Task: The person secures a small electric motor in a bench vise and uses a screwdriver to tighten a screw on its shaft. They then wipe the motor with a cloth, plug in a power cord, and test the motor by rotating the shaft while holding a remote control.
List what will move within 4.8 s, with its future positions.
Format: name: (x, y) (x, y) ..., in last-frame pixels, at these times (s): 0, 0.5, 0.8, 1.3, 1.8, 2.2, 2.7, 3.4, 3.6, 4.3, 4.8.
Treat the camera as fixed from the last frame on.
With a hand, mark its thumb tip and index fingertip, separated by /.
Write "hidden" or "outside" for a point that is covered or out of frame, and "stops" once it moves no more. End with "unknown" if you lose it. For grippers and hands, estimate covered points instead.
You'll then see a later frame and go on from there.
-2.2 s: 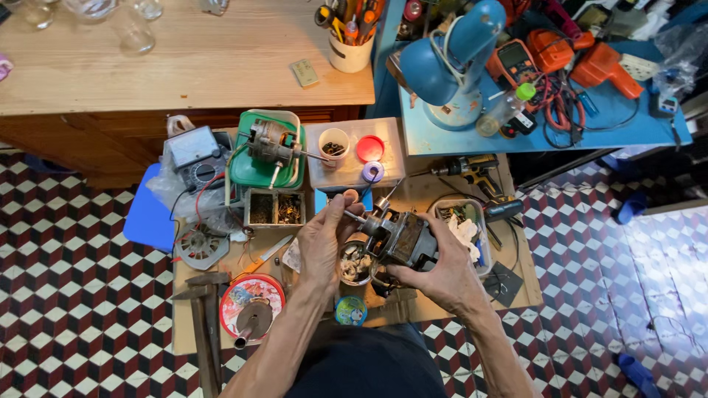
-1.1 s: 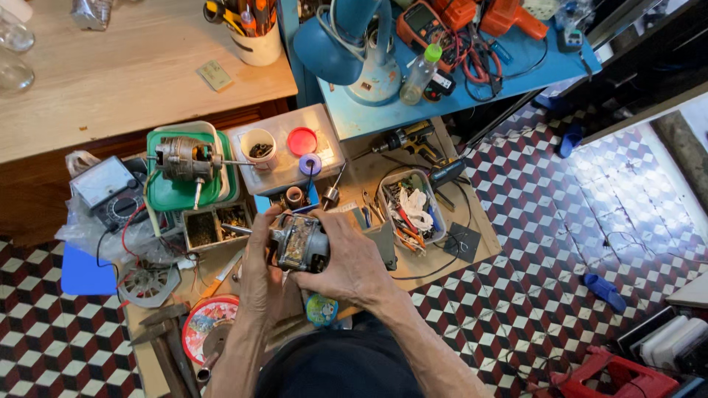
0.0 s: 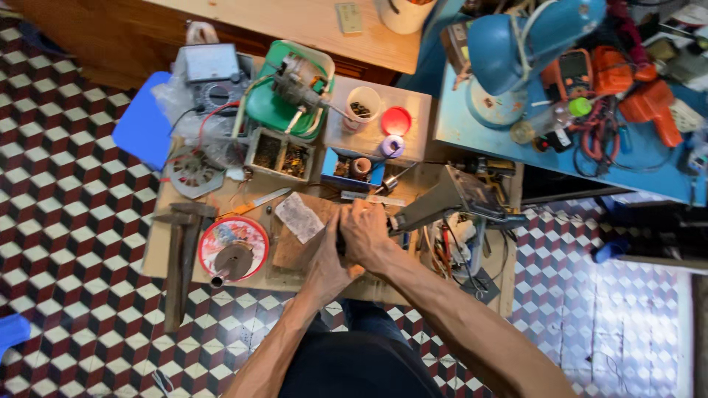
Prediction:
electric fan motor with grey stand: (382, 227) (390, 235) (397, 240) (378, 239) (370, 239) (381, 236) (378, 219) (371, 214) (371, 215) (363, 211) (361, 211)
purple-handled screwdriver: hidden hidden hidden hidden hidden hidden hidden (541, 153) (506, 207) (395, 190) (389, 189)
left hand: (362, 266)/(336, 211) (340, 230)/(347, 212) (347, 227)/(348, 217) (358, 225)/(338, 212) (350, 230)/(335, 217) (355, 225)/(340, 211) (354, 212)/(351, 202) (347, 209)/(339, 195) (350, 209)/(340, 196) (358, 208)/(344, 195) (360, 210)/(347, 196)
right hand: (354, 261)/(355, 219) (350, 248)/(354, 213) (359, 264)/(372, 209) (555, 289)/(548, 283) (466, 267)/(464, 267) (525, 199)/(519, 194) (452, 178)/(449, 172) (569, 149)/(557, 149) (490, 172)/(483, 178) (402, 198)/(401, 184) (398, 196)/(396, 184)

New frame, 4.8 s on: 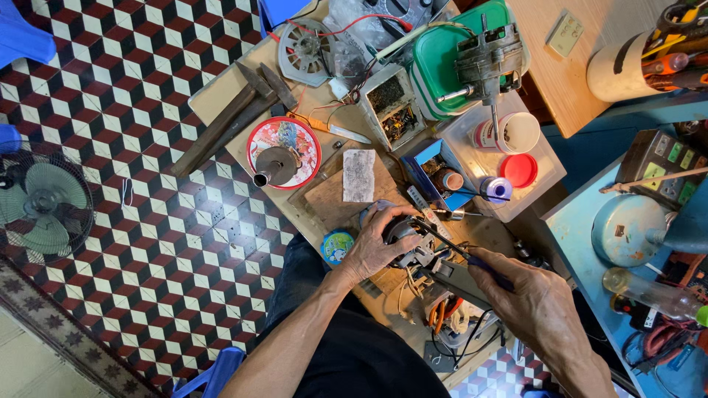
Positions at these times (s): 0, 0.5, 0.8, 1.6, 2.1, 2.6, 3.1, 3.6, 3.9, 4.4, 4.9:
purple-handled screwdriver: (467, 256) (460, 249) (457, 238) (461, 234) (459, 227) (478, 320) (464, 293) (463, 298) (465, 295) (452, 293) (453, 280)
left hand: (419, 246)/(413, 217) (419, 245)/(412, 215) (421, 246)/(415, 212) (418, 245)/(415, 212) (416, 244)/(417, 213) (418, 241)/(417, 212) (421, 236)/(420, 204) (422, 235)/(420, 202) (422, 234)/(420, 202) (418, 235)/(418, 207) (419, 236)/(414, 204)
right hand: (471, 273)/(476, 257) (472, 275)/(466, 246) (466, 256)/(467, 233) (465, 247)/(466, 229) (450, 236)/(463, 228) (475, 336)/(483, 310) (468, 309)/(471, 284) (466, 312)/(469, 287) (469, 311)/(473, 287) (460, 312)/(458, 289) (473, 306)/(454, 274)

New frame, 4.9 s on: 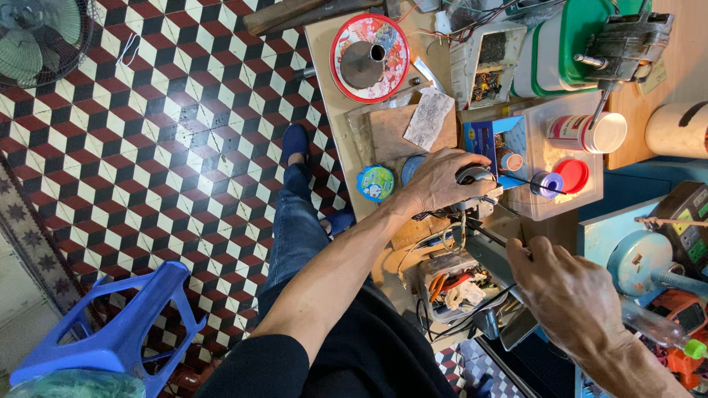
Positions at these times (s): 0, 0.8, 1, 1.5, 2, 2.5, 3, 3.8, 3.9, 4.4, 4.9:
electric fan motor with grey stand: (473, 197) (475, 198) (476, 196) (475, 198) (473, 202) (468, 217) stops
purple-handled screwdriver: (509, 245) (506, 251) (505, 252) (506, 259) (502, 256) (544, 284) (519, 267) (516, 268) (514, 268) (530, 251) (518, 244)
left hand: (490, 193)/(485, 166) (492, 190)/(486, 169) (492, 189)/(486, 169) (493, 186)/(484, 167) (490, 194)/(482, 171) (485, 200)/(479, 171) (486, 200)/(475, 172) (486, 199)/(474, 172) (486, 201)/(475, 172) (485, 200)/(476, 174) (484, 201)/(475, 180)
right hand: (521, 275)/(513, 240) (516, 281)/(516, 245) (514, 278)/(510, 244) (506, 278)/(519, 261) (500, 269)/(512, 271) (544, 300)/(549, 284) (518, 278)/(523, 266) (516, 282)/(518, 271) (514, 283)/(517, 272) (537, 272)/(537, 247) (539, 272)/(540, 252)

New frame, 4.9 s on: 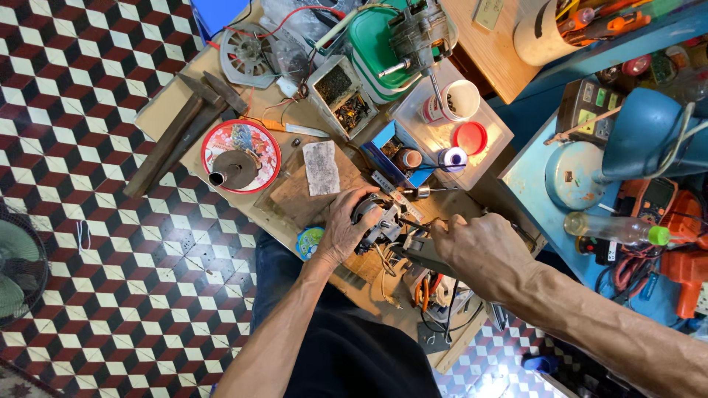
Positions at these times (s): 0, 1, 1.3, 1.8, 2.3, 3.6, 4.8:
purple-handled screwdriver: (431, 229) (437, 227) (433, 229) (462, 211) (402, 230) (400, 224) (388, 221)
left hand: (381, 212)/(375, 192) (381, 213)/(374, 193) (391, 216)/(376, 187) (383, 218)/(372, 181) (386, 215)/(370, 177) (389, 240)/(371, 175) (383, 249)/(380, 183)
right hand: (459, 243)/(453, 224) (435, 235)/(453, 240) (435, 240)/(448, 234) (456, 232)/(464, 212) (402, 245)/(409, 230) (409, 238)/(412, 224) (386, 236)/(409, 231)

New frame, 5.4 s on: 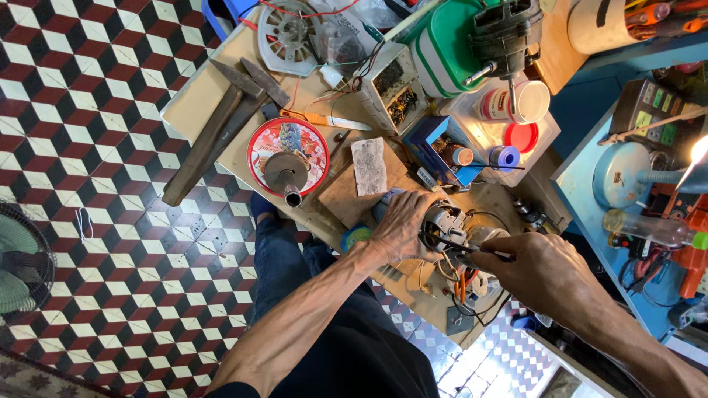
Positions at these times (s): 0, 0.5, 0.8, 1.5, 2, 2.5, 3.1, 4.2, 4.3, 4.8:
electric fan motor with grey stand: (447, 230) (441, 238) (440, 240) (427, 231) (436, 234) (438, 243) (411, 233) (415, 229) stops
purple-handled screwdriver: (476, 251) (500, 271) outside (463, 294) stops
left hand: (439, 264)/(440, 194) (434, 264)/(435, 200) (426, 267)/(432, 207) (418, 259)/(420, 199) (430, 263)/(440, 204) (457, 215)/(424, 218) (398, 215)/(395, 213) (411, 224)/(388, 205) (390, 234)/(369, 213) (373, 255)/(361, 248)
right hand: (469, 260)/(478, 258) (513, 293)/(525, 286) outside (465, 310)/(463, 299) (474, 260)/(470, 250) (490, 256)/(481, 249) (453, 256)/(442, 250) (455, 247)/(445, 236) (454, 248)/(441, 237) (457, 309)/(446, 300)

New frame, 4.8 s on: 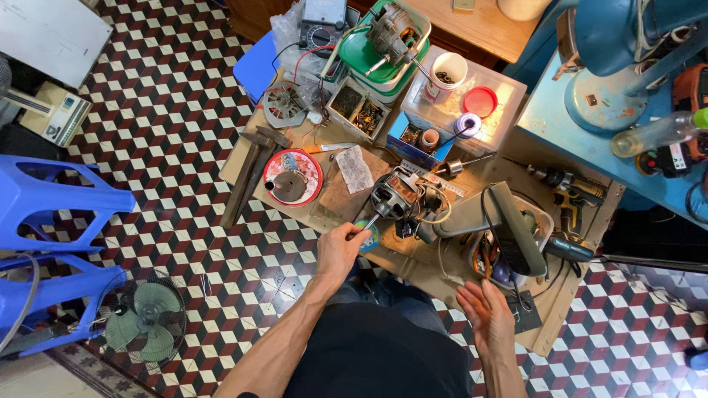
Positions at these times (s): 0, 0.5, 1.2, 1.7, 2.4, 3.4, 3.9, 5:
left hand: (368, 234)/(360, 233) (365, 225)/(373, 240) (371, 230)/(371, 237) (374, 227)/(377, 233) (368, 223)/(379, 236) (370, 238)/(363, 239) (358, 223)/(376, 242) (413, 243)/(413, 236)
right hand: (488, 285)/(481, 282) (472, 320)/(465, 321) (449, 314)/(455, 314) (444, 323)/(452, 320) (439, 328)/(448, 324) (437, 319)/(446, 313) (435, 323)/(444, 320) (439, 349)/(449, 347)

